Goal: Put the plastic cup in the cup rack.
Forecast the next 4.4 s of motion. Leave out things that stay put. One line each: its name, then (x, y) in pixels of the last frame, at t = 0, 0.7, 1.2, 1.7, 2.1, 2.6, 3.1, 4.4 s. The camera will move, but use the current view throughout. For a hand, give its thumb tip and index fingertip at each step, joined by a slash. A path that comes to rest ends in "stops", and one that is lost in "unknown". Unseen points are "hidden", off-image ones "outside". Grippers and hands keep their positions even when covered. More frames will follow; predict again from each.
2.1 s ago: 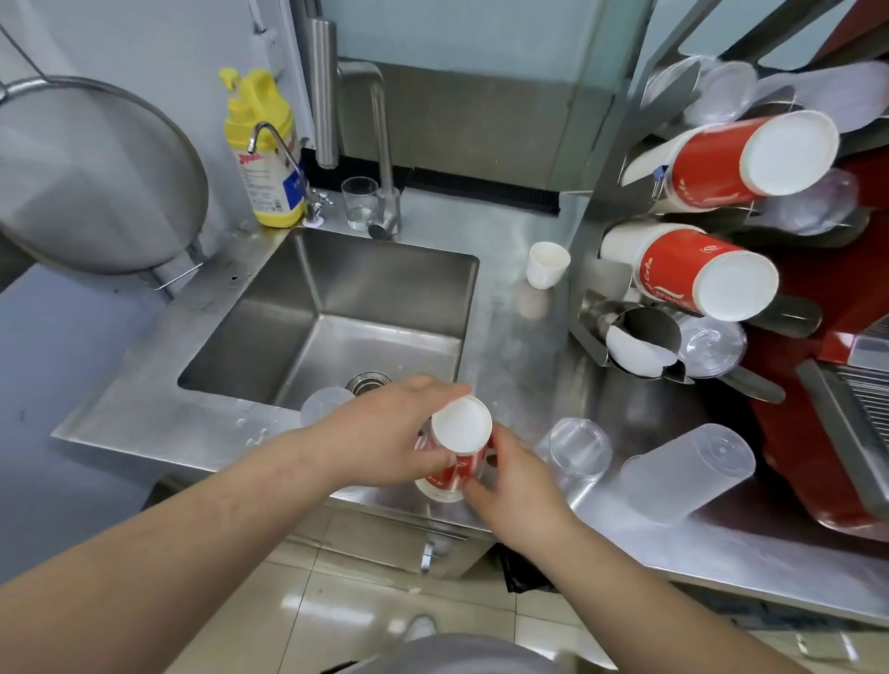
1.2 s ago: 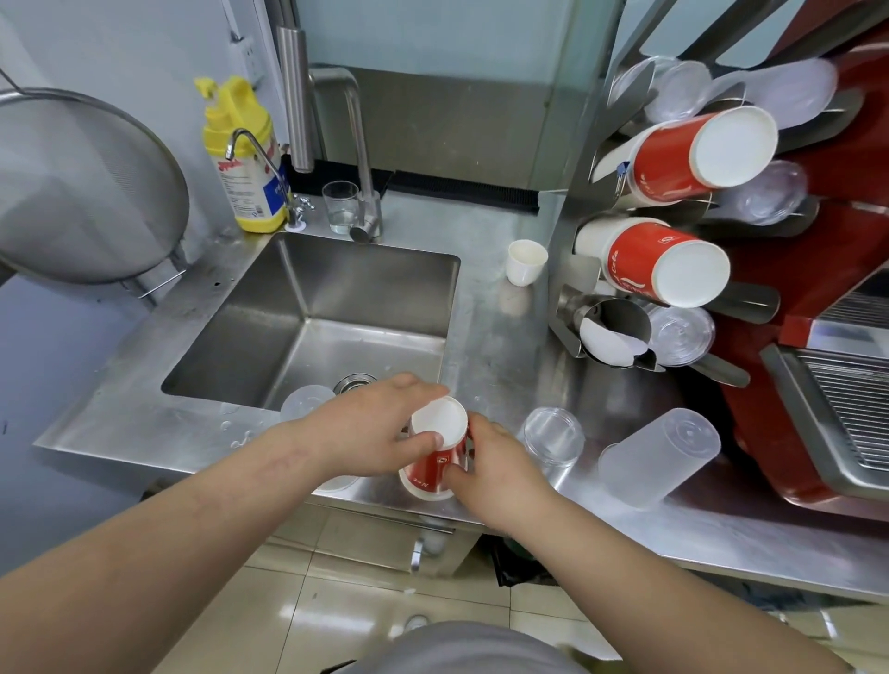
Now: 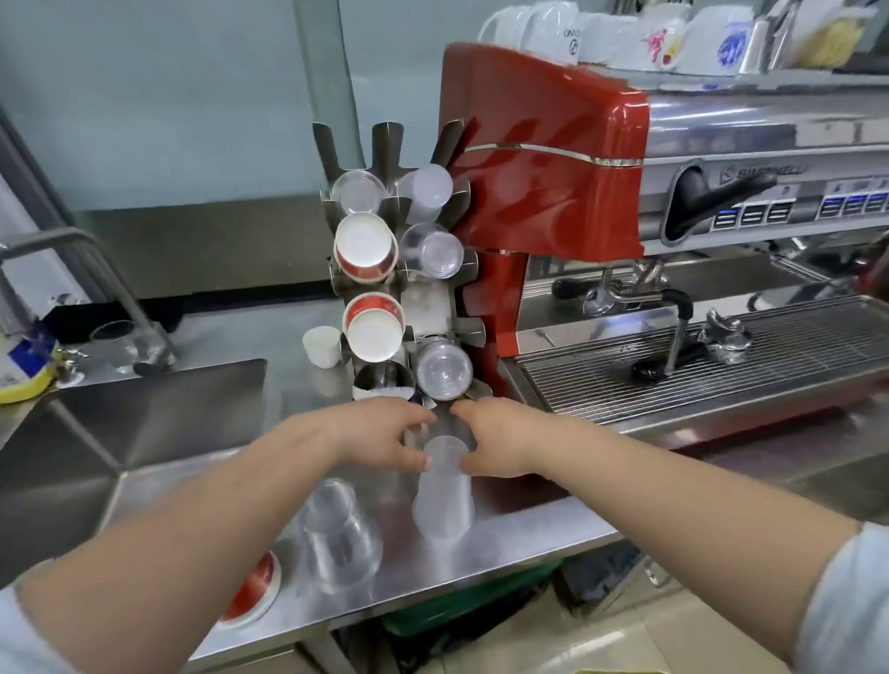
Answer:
tall frosted plastic cup: (444, 489) (461, 484) (439, 436) (297, 435) (50, 460) outside outside (73, 627)
tall frosted plastic cup: (59, 623) (59, 623) (59, 623) (59, 623) (59, 623) (59, 623) (59, 623) (46, 659)
left hand: (432, 463)/(436, 420) (463, 495)/(465, 442) (431, 436)/(435, 376) (253, 423)/(257, 370) outside outside outside outside/(50, 589)
right hand: (460, 462)/(459, 420) (465, 513)/(470, 441) (437, 470)/(444, 400) (294, 466)/(303, 390) (59, 534)/(60, 421) outside outside (52, 609)/(27, 552)

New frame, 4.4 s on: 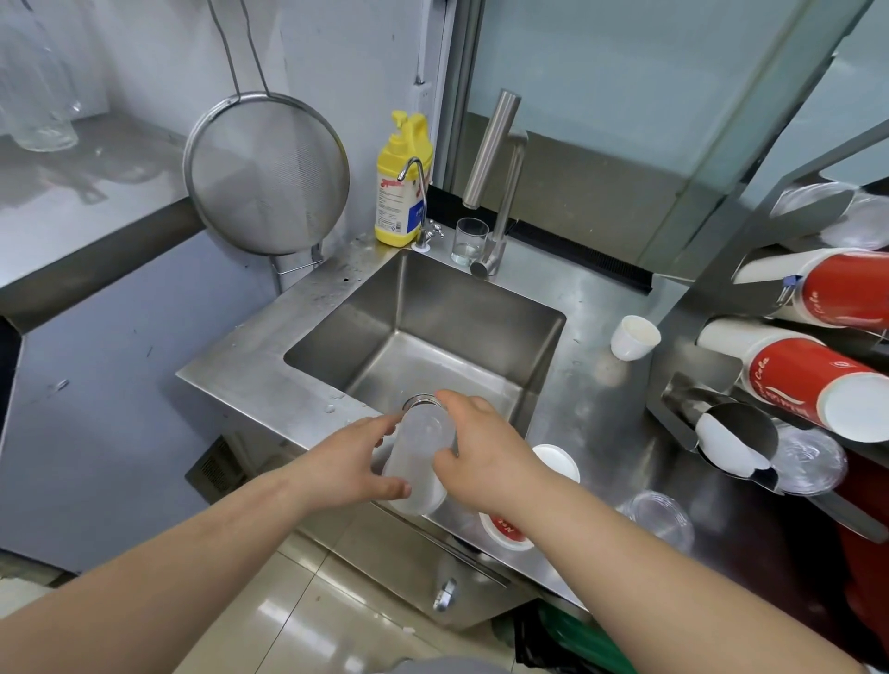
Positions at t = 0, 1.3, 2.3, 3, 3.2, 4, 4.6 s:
tall frosted plastic cup: (420, 456) (496, 403) outside outside outside outside outside
tall frosted plastic cup: (415, 472) (480, 395) outside hidden hidden hidden hidden
left hand: (412, 488)/(419, 418) (465, 431)/(457, 351) outside outside outside outside outside
right hand: (444, 445)/(434, 386) (507, 450)/(532, 370) outside outside outside outside outside

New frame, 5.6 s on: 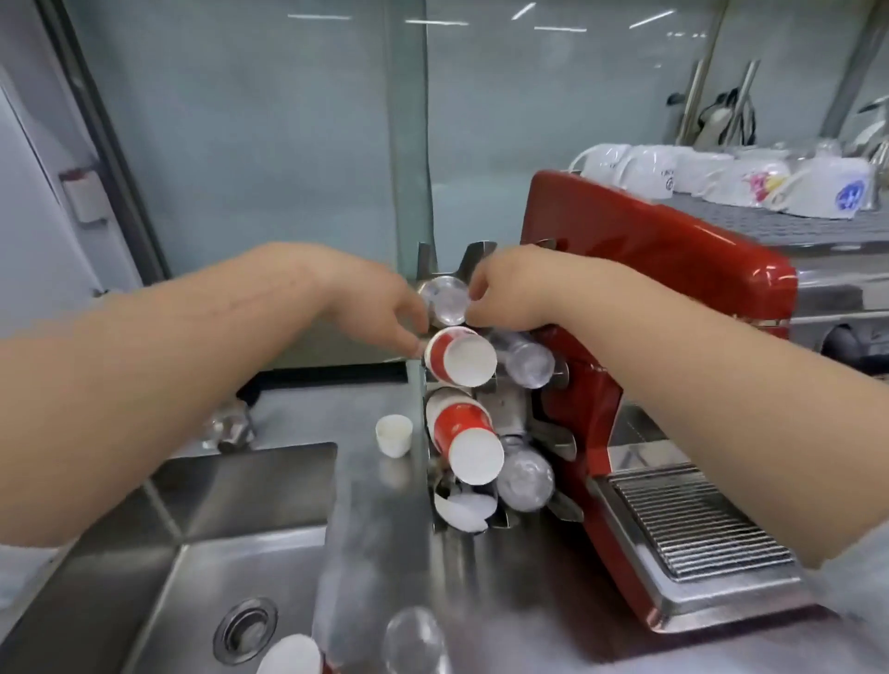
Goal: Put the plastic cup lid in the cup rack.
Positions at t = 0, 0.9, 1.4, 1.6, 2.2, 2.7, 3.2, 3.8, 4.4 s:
clear plastic cup: (415, 643) (424, 672) (443, 671) (464, 655) (558, 536) (578, 429) (572, 356) (552, 342) (545, 341)
left hand: (424, 350)/(428, 331) outside/(436, 588) outside/(444, 591) outside/(476, 582) (580, 602)/(579, 484) (576, 471)/(598, 385) (563, 385)/(594, 316) (550, 364)/(567, 302) (546, 358)/(568, 305)
right hand: (467, 310)/(480, 312) outside/(444, 644) outside/(450, 653) outside/(469, 627) (583, 568)/(579, 499) (572, 446)/(586, 395) (551, 382)/(561, 339) (529, 375)/(542, 332) (529, 366)/(541, 326)

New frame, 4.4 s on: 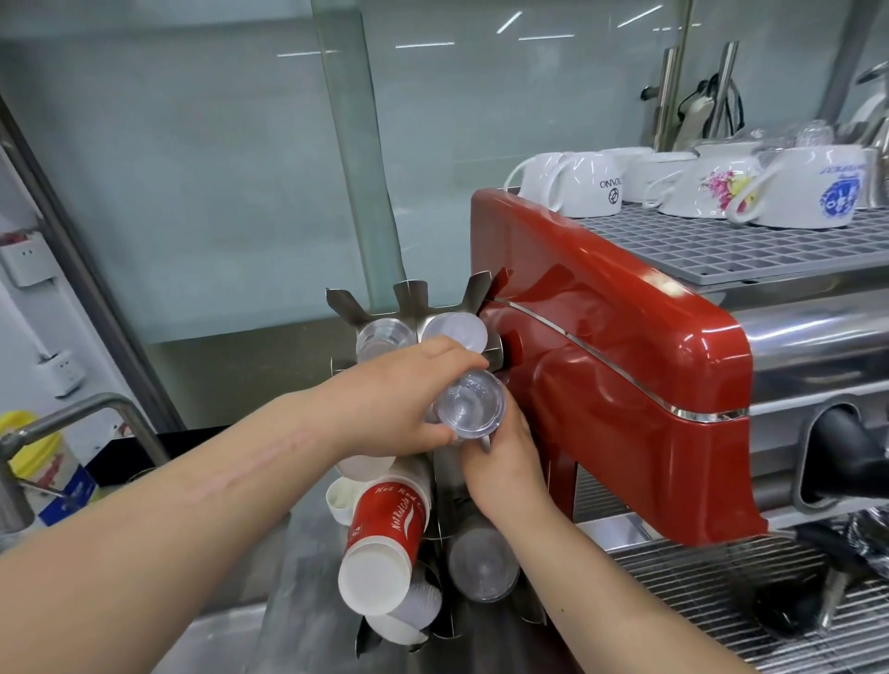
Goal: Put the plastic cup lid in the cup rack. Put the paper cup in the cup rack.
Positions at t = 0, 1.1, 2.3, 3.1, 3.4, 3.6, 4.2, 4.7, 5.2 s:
clear plastic cup: (468, 404) (462, 407) (447, 401) (468, 423) stops
left hand: (464, 431)/(490, 360) (447, 388)/(476, 375) (421, 402)/(436, 392) (146, 503)/(202, 464) outside/(98, 627) outside outside outside outside
right hand: (458, 433)/(476, 377) (469, 436)/(487, 376) (456, 420)/(469, 405) (253, 415)/(247, 401) (90, 654)/(79, 602) outside outside outside outside

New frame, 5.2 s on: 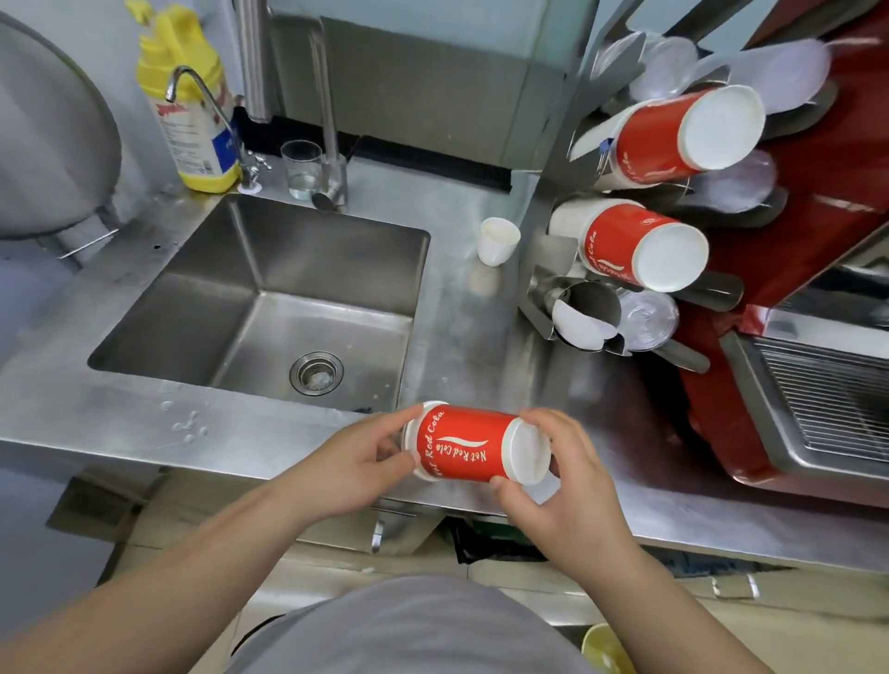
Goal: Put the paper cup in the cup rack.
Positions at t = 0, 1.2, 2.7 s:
red paper cup: (475, 445) (754, 289) (665, 249)
left hand: (417, 452)/(445, 401) (668, 319)/(671, 217) (625, 291)/(642, 213)
right hand: (494, 483)/(513, 414) (762, 339)/(886, 235) (661, 287)/(679, 219)

